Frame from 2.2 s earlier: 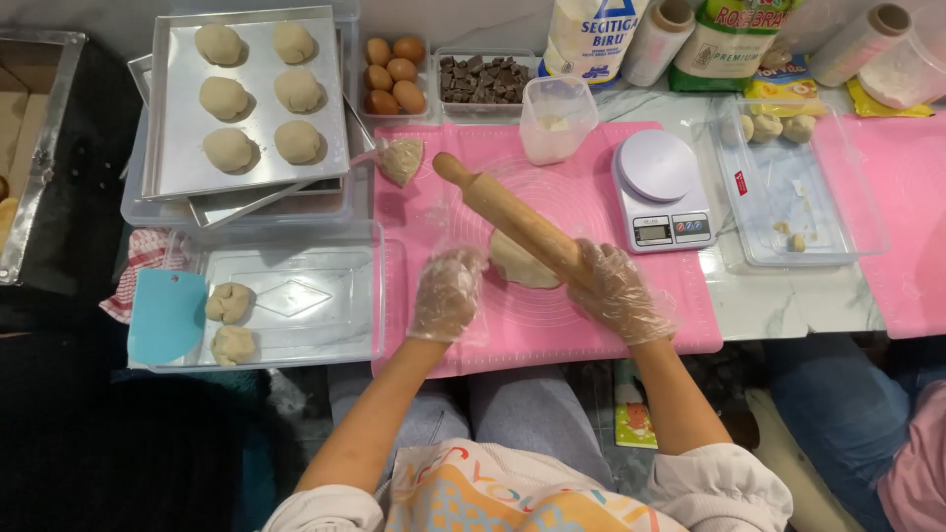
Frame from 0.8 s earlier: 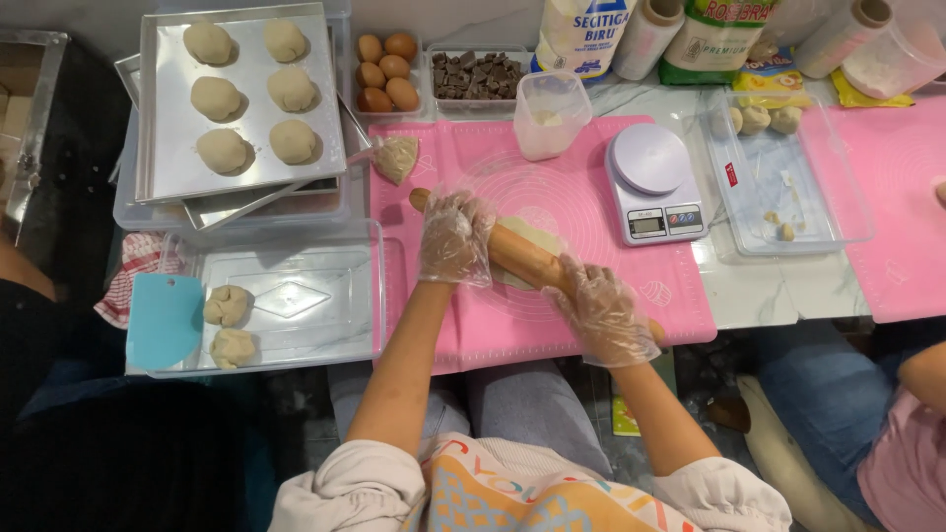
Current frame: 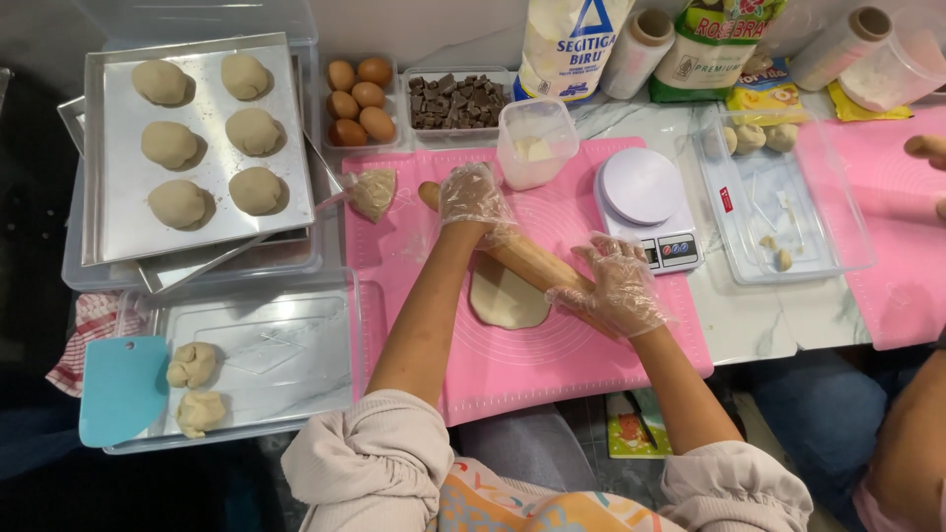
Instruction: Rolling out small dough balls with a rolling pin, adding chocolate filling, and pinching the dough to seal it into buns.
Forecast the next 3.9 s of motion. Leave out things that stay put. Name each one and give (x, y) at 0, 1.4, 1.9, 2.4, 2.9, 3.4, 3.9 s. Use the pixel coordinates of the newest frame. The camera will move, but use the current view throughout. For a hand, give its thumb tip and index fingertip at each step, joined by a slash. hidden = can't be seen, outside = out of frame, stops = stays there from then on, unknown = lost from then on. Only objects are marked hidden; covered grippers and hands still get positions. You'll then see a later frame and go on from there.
wooden rolling pin: (537, 267) (508, 302) (529, 265) (526, 256) (529, 221) (624, 228) (600, 237)
piece of pale dough: (510, 291) (499, 306) (507, 286) (507, 286) (515, 260) (502, 277) (490, 280)
left hand: (505, 177)/(493, 154) (419, 254)/(398, 239) (483, 198)/(469, 183) (461, 191)/(440, 165) (503, 261)/(490, 238) (489, 284)/(479, 255) (432, 278)/(431, 265)
right hand: (555, 293)/(576, 251) (534, 361)/(556, 333) (542, 314)/(578, 264) (546, 310)/(565, 270) (556, 294)/(577, 254) (595, 279)/(619, 263) (580, 281)/(614, 267)

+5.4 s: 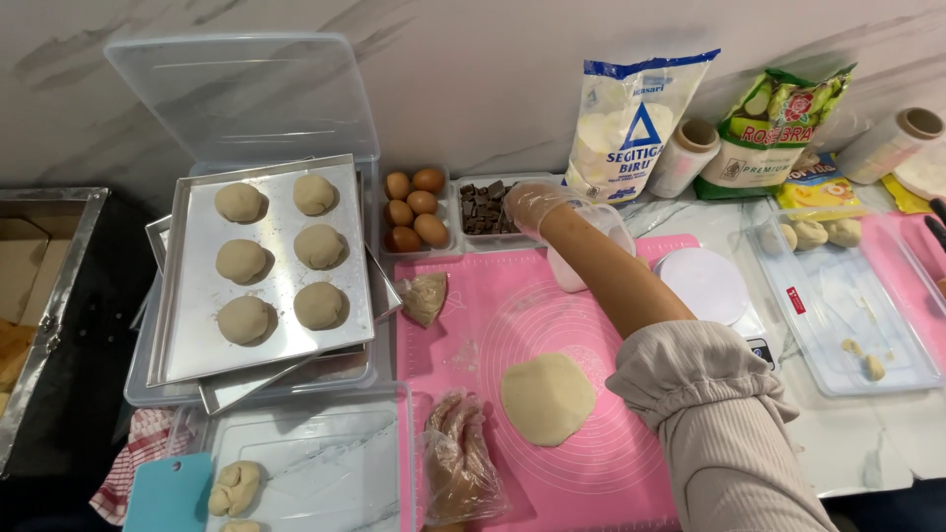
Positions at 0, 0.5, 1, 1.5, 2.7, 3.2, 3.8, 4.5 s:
left hand: (436, 432)/(435, 393) (439, 421)/(459, 397) (480, 417)/(465, 397) (480, 417)/(474, 399) (484, 413)/(488, 411) (648, 502)/(603, 466) (618, 483)/(609, 498) (516, 379)/(515, 379)
right hand: (539, 227)/(529, 218) (523, 222)/(521, 219) (524, 219)/(520, 215) (523, 211)/(514, 201) (546, 407)/(548, 387) (581, 375)/(576, 328) (611, 366)/(595, 355) (566, 390)/(578, 375)

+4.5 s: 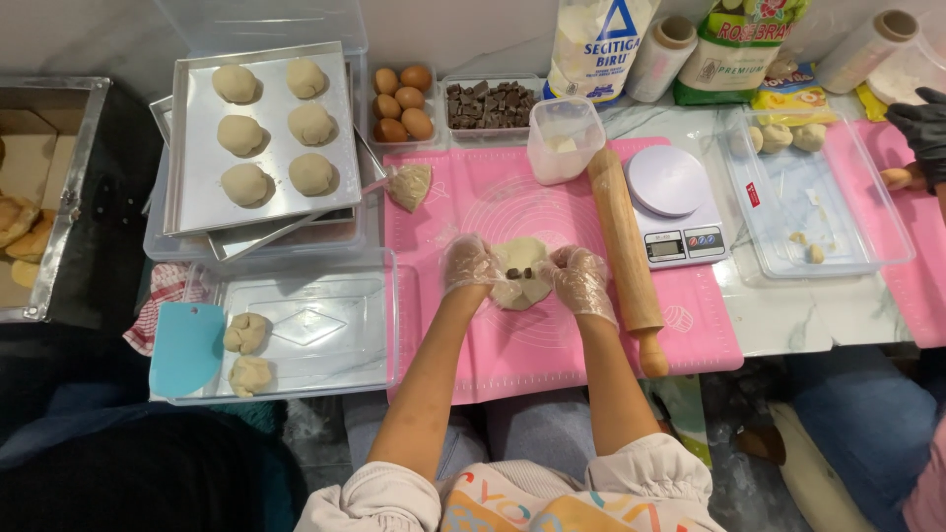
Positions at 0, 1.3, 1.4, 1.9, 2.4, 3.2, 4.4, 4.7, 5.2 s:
piece of pale dough: (520, 273) (511, 256) (511, 256) (512, 257) (514, 259) (515, 256) (520, 251) (519, 250) (515, 244)
small dark chocolate chunks: (519, 273) (506, 249) (505, 249) (512, 253) (510, 254) (511, 251) hidden hidden hidden
left hand: (491, 260)/(491, 261) (494, 227)/(494, 220) (498, 230)/(498, 222) (485, 244)/(487, 235) (513, 248)/(509, 229) (513, 240)/(507, 222) (504, 246)/(504, 227) (516, 250)/(510, 225) (536, 251)/(531, 218)
right hand: (536, 270)/(547, 260) (510, 231)/(501, 226) (510, 235)/(504, 227) (517, 231)/(513, 223) (506, 236)/(509, 222) (520, 234)/(514, 230) (532, 231)/(520, 221) stops

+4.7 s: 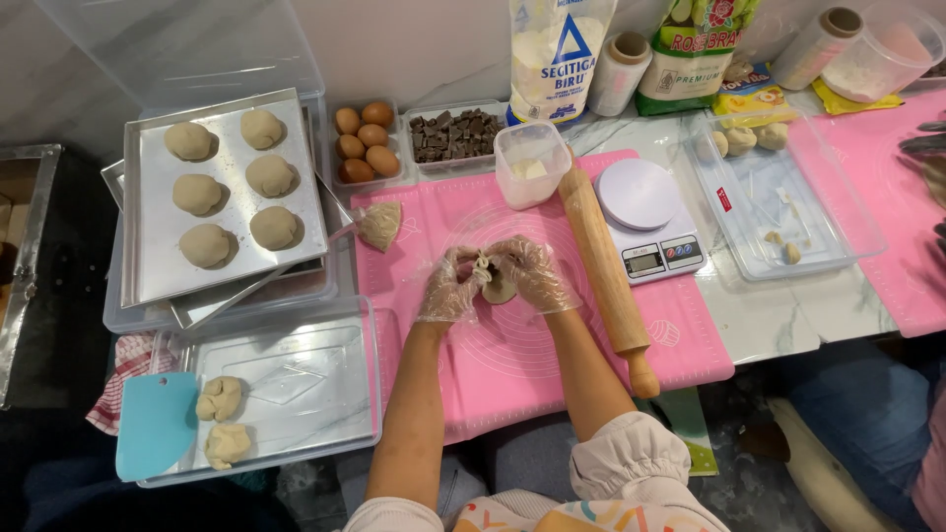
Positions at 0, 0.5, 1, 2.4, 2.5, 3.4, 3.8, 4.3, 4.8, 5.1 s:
piece of pale dough: (494, 276) (488, 272) (490, 272) (487, 272) (486, 272) (484, 268) (476, 274) (475, 269) stops
left hand: (491, 275)/(483, 251) (511, 276)/(502, 242) (491, 280)/(484, 254) (498, 286)/(484, 249) (499, 290)/(489, 255) (482, 267)/(474, 249) (474, 261)/(472, 265) (449, 259)/(447, 249) (473, 265)/(467, 260) (482, 281)/(474, 281)
right hand: (494, 257)/(488, 250) (500, 261)/(486, 247) (494, 269)/(489, 255) (504, 268)/(494, 262) (500, 269)/(490, 263) (498, 265)/(495, 253) (484, 268)/(475, 260) (485, 278)/(487, 253) (494, 257)/(490, 253) (484, 273)/(483, 260)

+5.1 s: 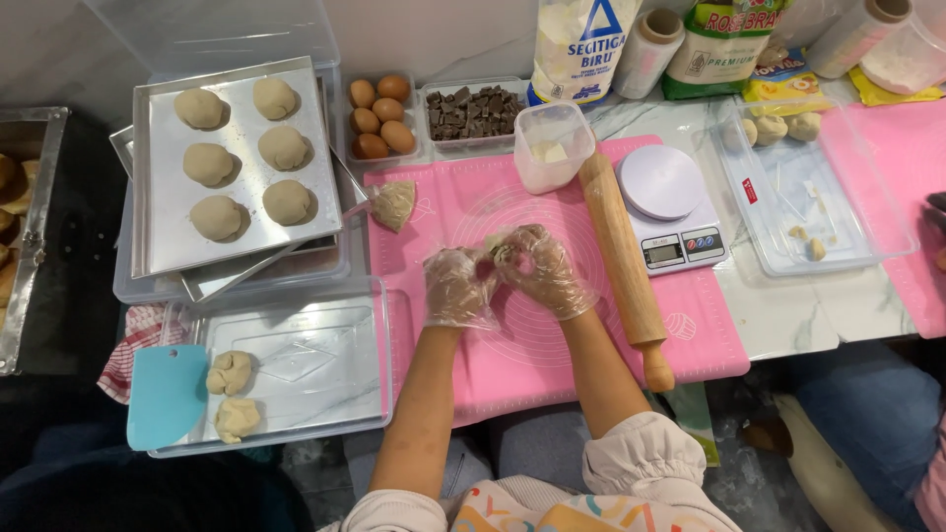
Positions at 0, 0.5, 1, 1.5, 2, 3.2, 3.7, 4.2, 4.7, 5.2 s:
left hand: (498, 268)/(490, 268) (496, 263)/(492, 261) (500, 257)/(500, 261) (509, 275)/(499, 272) (502, 270)/(496, 261) (498, 274)/(492, 246) (494, 259)/(490, 244) (436, 239)/(437, 228) (450, 238)/(452, 229) (457, 241)/(460, 234)
right hand: (501, 261)/(500, 246) (508, 255)/(506, 247) (502, 250)/(505, 240) (515, 254)/(513, 249) (508, 269)/(506, 261) (516, 257)/(506, 235) (508, 255)/(504, 244) (490, 279)/(491, 240) (497, 260)/(491, 248) (493, 257)/(489, 245)

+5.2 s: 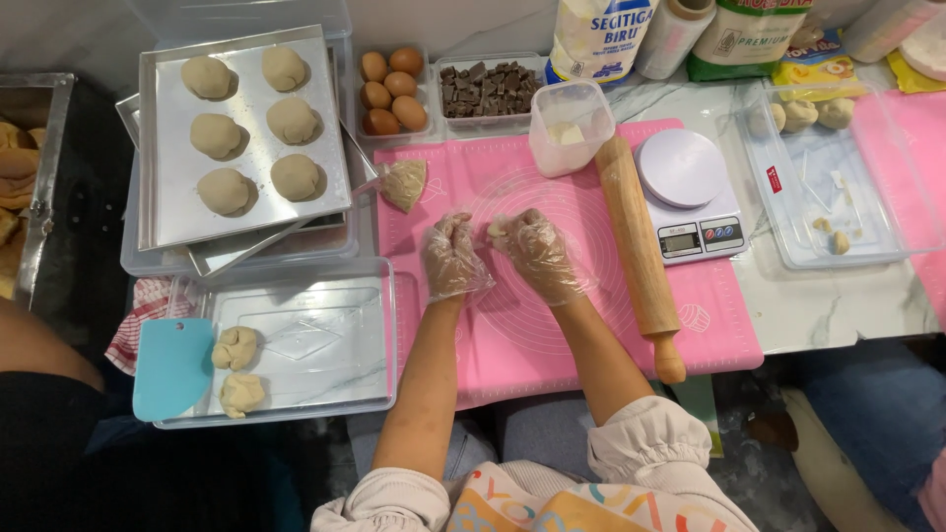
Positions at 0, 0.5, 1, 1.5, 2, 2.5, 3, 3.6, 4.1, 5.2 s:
piece of pale dough: (501, 232) (479, 240) (486, 242) (480, 240) (473, 240) (477, 242) (477, 247) (475, 238) (480, 232) (508, 233)
left hand: (469, 223)/(472, 217) (461, 221)/(480, 214) (477, 234)/(488, 223) (468, 231)/(480, 224) (447, 220)/(478, 215) (462, 225)/(485, 212) (474, 233)/(487, 227) (467, 224)/(482, 216) (470, 226)/(479, 216) (456, 236)/(482, 205)
right hand: (505, 241)/(502, 229) (502, 246)/(500, 224) (480, 249)/(478, 242) (469, 249)/(473, 242) (481, 253)/(472, 239) (486, 252)/(482, 249) (483, 252)/(482, 247) (482, 242)/(480, 236) (480, 245)/(479, 237) (513, 236)/(502, 213)

